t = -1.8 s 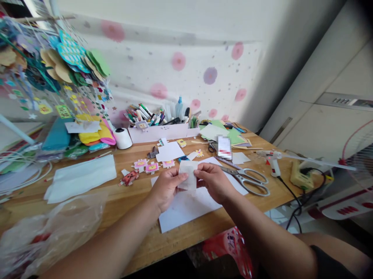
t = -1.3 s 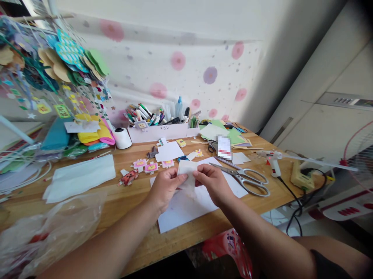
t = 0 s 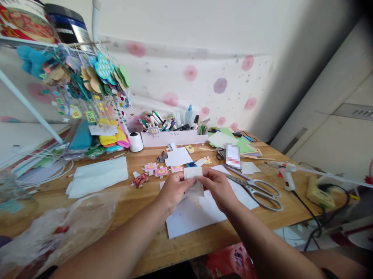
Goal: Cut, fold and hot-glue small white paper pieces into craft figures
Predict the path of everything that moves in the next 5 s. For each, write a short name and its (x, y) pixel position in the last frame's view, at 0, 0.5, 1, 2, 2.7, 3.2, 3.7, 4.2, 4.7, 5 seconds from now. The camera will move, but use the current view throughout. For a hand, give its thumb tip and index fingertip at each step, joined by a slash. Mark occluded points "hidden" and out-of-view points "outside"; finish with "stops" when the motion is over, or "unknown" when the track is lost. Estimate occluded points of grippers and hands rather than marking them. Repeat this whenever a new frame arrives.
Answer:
small folded white paper piece: (194, 180) (197, 182) (195, 181) (193, 179) (199, 190) (200, 193) (204, 192) (206, 201) stops
left hand: (199, 178)/(199, 177) (200, 183)/(201, 179) (200, 181)/(199, 180) (196, 176)/(197, 175) (202, 189)/(198, 193) (204, 191)/(201, 195) (205, 190)/(200, 197) (211, 197)/(208, 199) (210, 199)/(207, 204) (210, 199)/(206, 205)
right hand: (197, 177)/(201, 182) (199, 180)/(202, 182) (199, 177)/(202, 181) (197, 174)/(202, 180) (201, 186)/(205, 189) (203, 192)/(205, 192) (204, 190)/(206, 190) (206, 192)/(207, 194) (208, 195)/(208, 197) (214, 190)/(211, 191)

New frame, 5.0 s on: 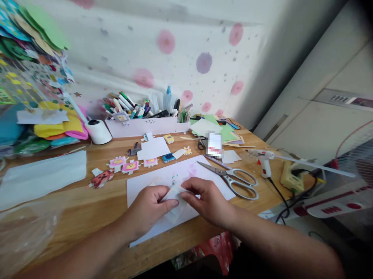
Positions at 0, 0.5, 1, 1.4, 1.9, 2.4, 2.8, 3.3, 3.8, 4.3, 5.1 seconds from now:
small folded white paper piece: (174, 201) (164, 182) (169, 183) (170, 192) (168, 196) (167, 195) (165, 193) (164, 188) (167, 182) (168, 191) (178, 208)
white hot glue gun: (263, 157) (263, 157) (284, 153) (214, 192) (206, 198) (206, 198) (205, 199) (206, 198) (262, 155) (264, 157) (258, 164)
left hand: (180, 200)/(176, 207) (169, 179)/(169, 178) (170, 183)/(168, 187) (172, 189)/(165, 199) (171, 192)/(161, 201) (169, 190)/(160, 200) (168, 187)/(160, 197) (166, 186)/(155, 196) (170, 185)/(170, 186) (174, 189)/(174, 185) (181, 211)/(182, 209)
right hand: (184, 190)/(181, 191) (269, 168)/(272, 167) (258, 163)/(256, 160) (205, 203)/(201, 202) (201, 203)/(204, 209) (202, 203)/(206, 209) (203, 204)/(206, 212) (207, 206)/(209, 213) (249, 163)/(251, 162) (257, 160)/(261, 164) (183, 190)/(184, 193)

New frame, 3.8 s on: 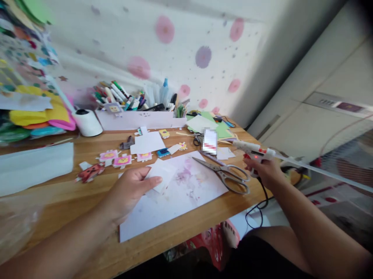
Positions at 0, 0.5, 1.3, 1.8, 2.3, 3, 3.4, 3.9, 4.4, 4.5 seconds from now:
small folded white paper piece: (161, 176) (162, 184) (172, 202) (168, 201) (164, 205) (167, 206) (167, 196) (166, 195) (170, 197) (167, 201)
left hand: (164, 178)/(164, 180) (168, 183)/(168, 179) (175, 204)/(176, 202) (172, 197)/(169, 202) (171, 197)/(165, 203) (171, 201)/(167, 205) (170, 194)/(170, 199) (170, 192)/(170, 195) stops
right hand: (242, 159)/(244, 159) (250, 157)/(253, 161) (178, 184)/(179, 186) (173, 188)/(176, 192) (174, 188)/(175, 192) (167, 187)/(172, 193) (171, 179)/(178, 191) (172, 184)/(179, 193) (168, 195)/(179, 198) (166, 199)/(179, 199)

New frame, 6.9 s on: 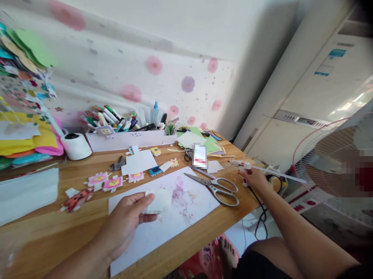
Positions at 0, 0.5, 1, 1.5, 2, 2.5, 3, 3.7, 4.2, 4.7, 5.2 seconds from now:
small folded white paper piece: (159, 201) (158, 203) (157, 209) (157, 211) (158, 211) (159, 209) (161, 207) (157, 205) (158, 207) (157, 206) (156, 204)
white hot glue gun: (243, 167) (223, 177) (187, 206) (186, 207) (186, 208) (190, 207) (193, 207) (194, 208) (189, 208) (188, 209) (195, 208)
left hand: (158, 196)/(156, 204) (157, 196)/(160, 202) (161, 199)/(160, 212) (162, 202)/(164, 211) (162, 203)/(162, 215) unknown
right hand: (241, 172)/(245, 175) (216, 190)/(214, 186) (185, 215)/(189, 216) (184, 216)/(189, 219) (185, 215)/(191, 219) (191, 214)/(196, 218) (193, 213)/(198, 218) (196, 213)/(200, 219) (190, 214)/(195, 219) (190, 214)/(195, 220) (198, 216)/(201, 220)

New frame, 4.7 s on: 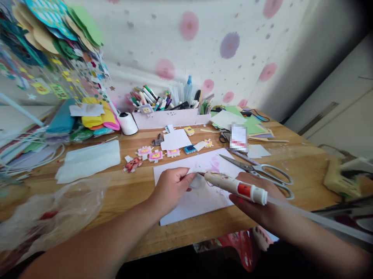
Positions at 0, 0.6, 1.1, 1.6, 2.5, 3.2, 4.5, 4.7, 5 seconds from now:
small folded white paper piece: (197, 178) (196, 176) (199, 176) (200, 175) (213, 203) (212, 203) (204, 198) (202, 197) (203, 192)
white hot glue gun: (235, 187) (244, 188) (320, 148) (309, 155) stops
right hand: (234, 193)/(240, 200) (243, 196)/(247, 202) (305, 147)/(304, 152) (318, 163)/(332, 174) (205, 181)/(205, 181) (204, 185)/(206, 182) (201, 188)/(209, 191) (201, 187)/(208, 190) (206, 185)/(213, 194)

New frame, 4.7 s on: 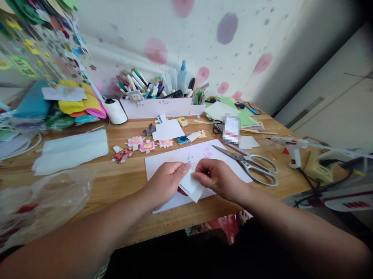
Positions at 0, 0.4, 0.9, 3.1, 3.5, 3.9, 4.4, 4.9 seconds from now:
small folded white paper piece: (192, 185) (193, 181) (193, 178) (194, 164) (197, 164) (196, 177) (195, 182) (188, 162)
left hand: (193, 164)/(189, 181) (192, 162)/(193, 175) (193, 167)/(190, 175) (182, 155)/(180, 162) (185, 155)/(186, 164) (198, 172)/(195, 181) (197, 173)/(189, 190) (188, 158)/(187, 164)
right hand: (192, 176)/(199, 179) (196, 174)/(203, 183) (198, 169)/(202, 173) unknown

